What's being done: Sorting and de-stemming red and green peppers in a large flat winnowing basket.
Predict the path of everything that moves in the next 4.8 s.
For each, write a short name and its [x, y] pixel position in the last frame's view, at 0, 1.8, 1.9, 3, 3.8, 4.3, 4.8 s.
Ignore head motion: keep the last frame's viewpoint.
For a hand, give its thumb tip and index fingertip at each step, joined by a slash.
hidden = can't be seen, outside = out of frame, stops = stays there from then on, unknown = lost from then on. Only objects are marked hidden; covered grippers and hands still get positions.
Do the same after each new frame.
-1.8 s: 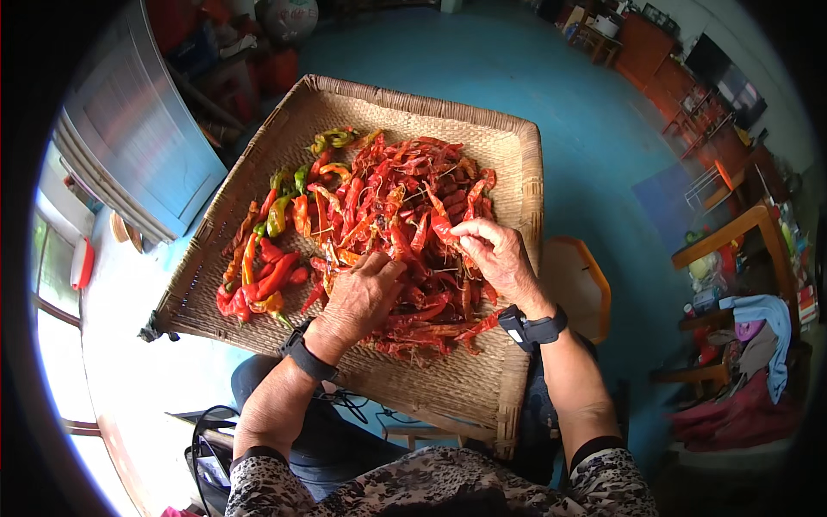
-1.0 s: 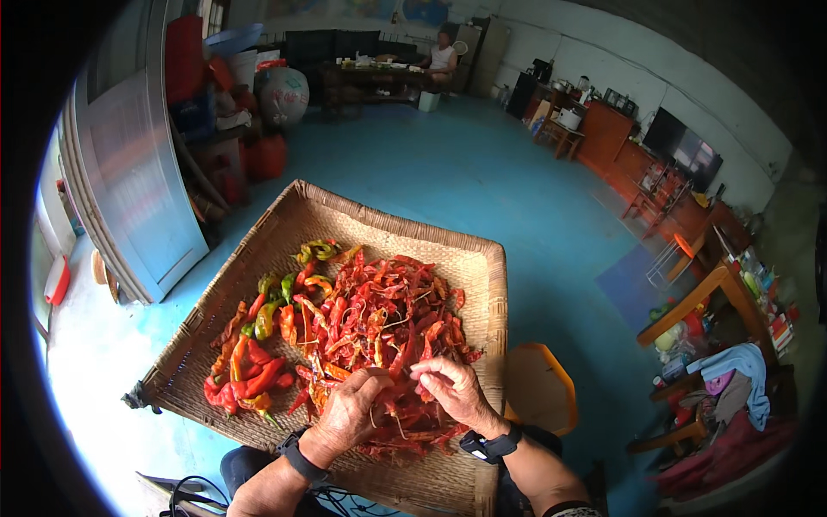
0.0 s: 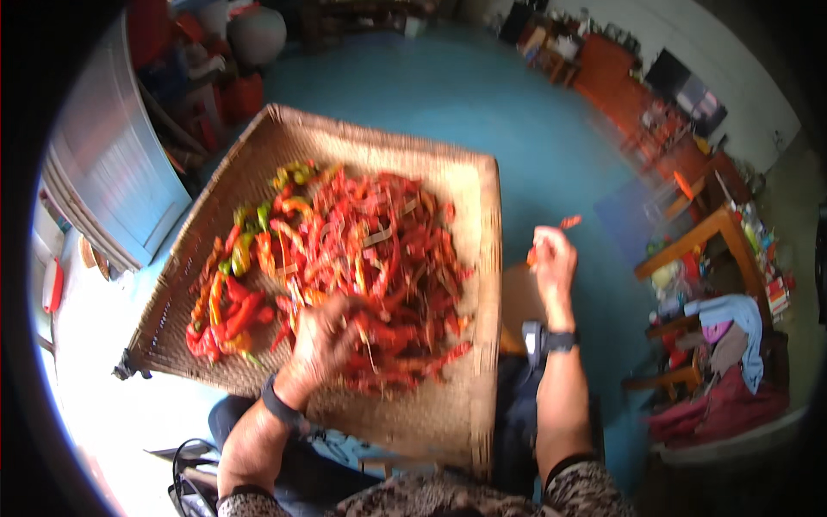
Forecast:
orange-rimmed plastic bin: [519, 305] [527, 308] [535, 313] [505, 309] [522, 302] stops
left hand: [358, 322]/[363, 307] [360, 320]/[359, 316] [368, 324]/[366, 319] [378, 313]/[375, 306] [377, 328]/[374, 322] [373, 327]/[370, 318] [365, 335]/[369, 319]
right hand: [539, 239]/[535, 233] [510, 320]/[514, 311] [497, 319]/[502, 316] [517, 269]/[515, 268] [446, 285]/[443, 284] [536, 238]/[530, 230] [435, 305]/[434, 282]

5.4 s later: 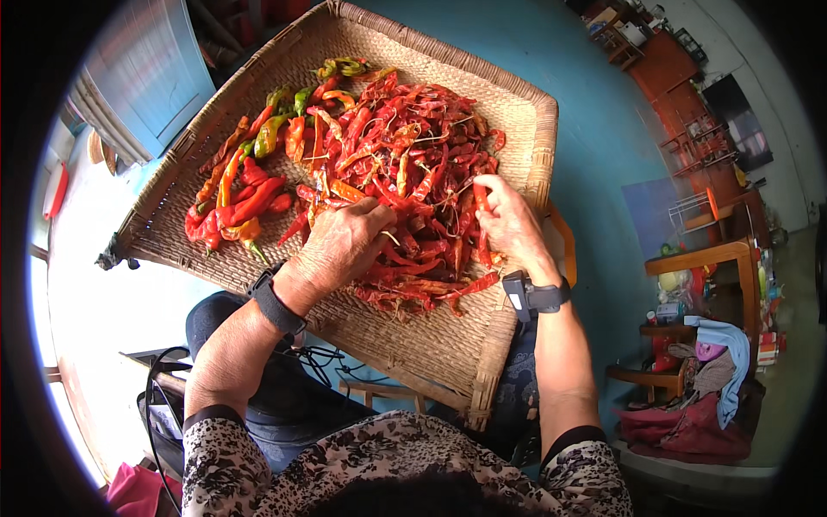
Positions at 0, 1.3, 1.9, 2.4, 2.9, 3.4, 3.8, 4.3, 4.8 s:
orange-red chili pepper: [481, 198] [492, 181] [473, 244] [449, 262] [596, 195] hidden hidden hidden hidden
wrinkled yellow-orange chili pepper: hidden hidden [455, 211] [442, 238] [403, 187] [404, 186] [403, 181] [410, 186] [406, 188]
wrinkled red chili pepper: hidden hidden hidden hidden hidden hidden [485, 214] [532, 212] hidden
left hand: [388, 236]/[390, 222] [390, 229]/[392, 216] [417, 244]/[439, 205] [425, 257]/[436, 238] [406, 207]/[407, 210] [404, 198]/[404, 203] [400, 201]/[398, 202] [405, 201]/[406, 201] [402, 206]/[405, 197]
right hand: [478, 217]/[481, 184] [513, 180]/[510, 178] [494, 208]/[479, 216] [448, 243]/[445, 236] [628, 193]/[618, 188] [496, 227]/[493, 213] [514, 216]/[513, 216] [541, 204]/[544, 166] [541, 207]/[547, 189]

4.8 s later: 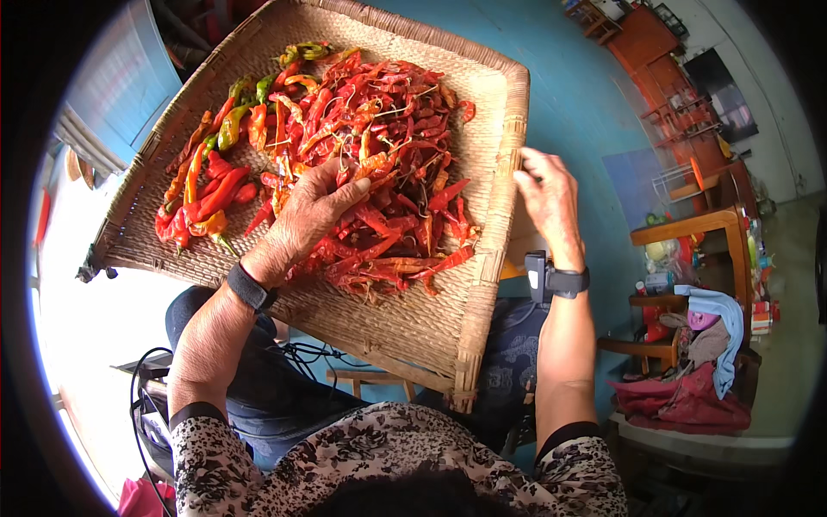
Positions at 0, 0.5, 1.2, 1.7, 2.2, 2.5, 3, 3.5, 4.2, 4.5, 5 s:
short red chili pepper: [447, 195] [447, 195] [443, 198] [490, 156] [554, 171] [547, 177] hidden hidden hidden hidden hidden
left hand: [368, 183]/[373, 174] [368, 180]/[369, 180] [363, 181]/[367, 180] [371, 185]/[373, 185] [375, 190]/[376, 190] [374, 187]/[373, 189] [371, 188]/[365, 191] [365, 185]/[365, 180] [370, 191]/[366, 192] stops
right hand: [519, 177]/[525, 158] [505, 178]/[503, 168] [457, 192]/[456, 193] [514, 161]/[514, 159] [569, 180]/[570, 183] [565, 180]/[573, 174] [444, 197]/[449, 163] [452, 170]/[457, 146] [503, 176]/[499, 160] [447, 208]/[443, 196] [525, 152]/[530, 161]

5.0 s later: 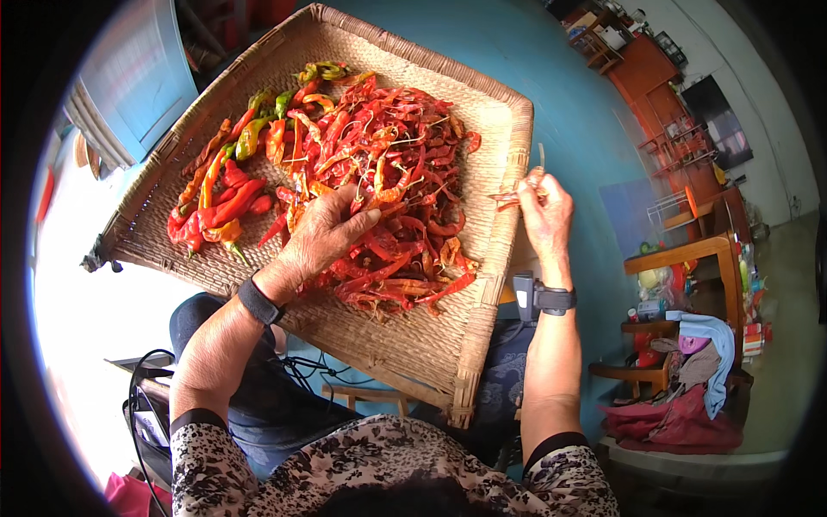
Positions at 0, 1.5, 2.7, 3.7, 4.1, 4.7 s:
long red chili pepper: hidden hidden hidden [430, 205] [415, 204] [383, 221]
left hand: [377, 216]/[374, 216] [376, 217]/[366, 216] [379, 214]/[370, 219] [375, 212]/[369, 203] [405, 259]/[386, 165] [398, 226]/[403, 209]
right hand: [522, 184]/[527, 192] [444, 236]/[445, 232] [551, 193]/[556, 190] [456, 211]/[468, 190] [418, 228]/[432, 208] [397, 250]/[386, 205]

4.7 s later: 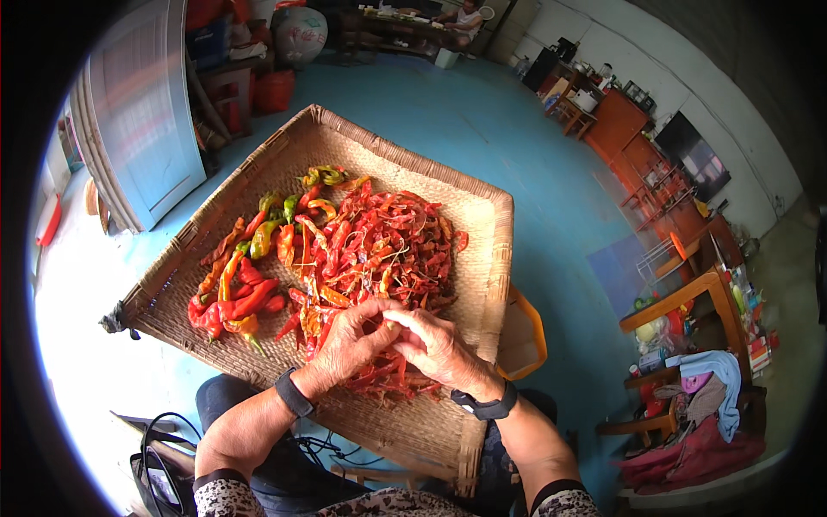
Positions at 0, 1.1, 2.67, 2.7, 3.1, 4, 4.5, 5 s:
left hand: [398, 327]/[401, 311] [387, 315]/[383, 309] [398, 329]/[398, 323] [398, 329]/[397, 322] [401, 330]/[401, 327] [389, 323]/[389, 308] [379, 316]/[384, 305] [408, 322]/[403, 279]
right hand: [399, 347]/[387, 310] [492, 296]/[496, 282] [397, 341]/[402, 328] [397, 341]/[401, 328] [395, 346]/[401, 332] [422, 321]/[427, 316] [518, 298]/[529, 279] [470, 306]/[474, 314]

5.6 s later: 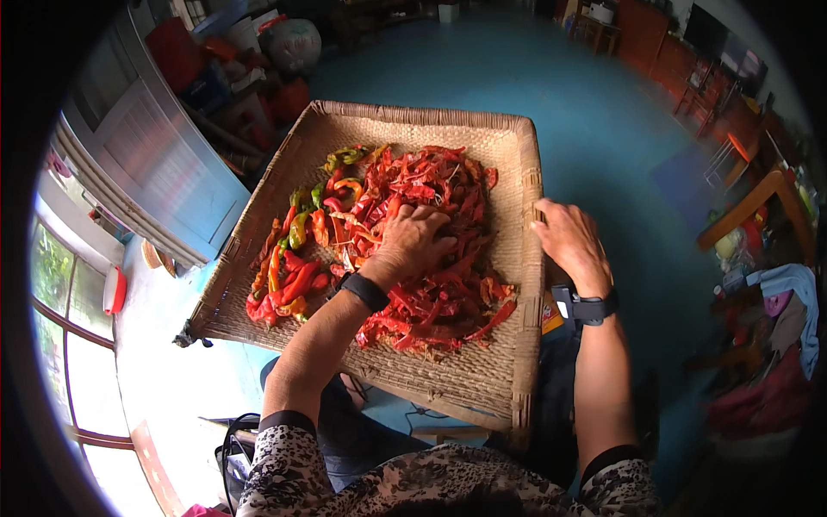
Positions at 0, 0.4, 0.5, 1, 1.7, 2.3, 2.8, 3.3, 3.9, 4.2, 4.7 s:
curved dried red chili pepper: hidden hidden hidden hidden [444, 247] [466, 235] [466, 229] [485, 247] hidden hidden hidden
slender orange-red chili pepper: hidden hidden hidden hidden hidden hidden [422, 241] [429, 247] [434, 253] [437, 271] [450, 258]
left hand: [446, 243]/[441, 217] [420, 298]/[435, 282] [411, 297]/[430, 277] [410, 281]/[420, 263] [411, 272]/[416, 257] [413, 271]/[414, 252] [414, 261]/[414, 254] [416, 266]/[418, 260] [419, 272]/[422, 259] [429, 279]/[429, 265] [422, 272]/[425, 265]
right hand: [534, 221]/[540, 212] [462, 257]/[455, 239] [459, 244]/[450, 229] [457, 254]/[452, 242] [462, 250]/[447, 214] [460, 244]/[455, 211] [488, 219]/[483, 209] [507, 237]/[503, 224] [560, 215]/[563, 202] [446, 264]/[444, 256] [456, 259]/[457, 238]

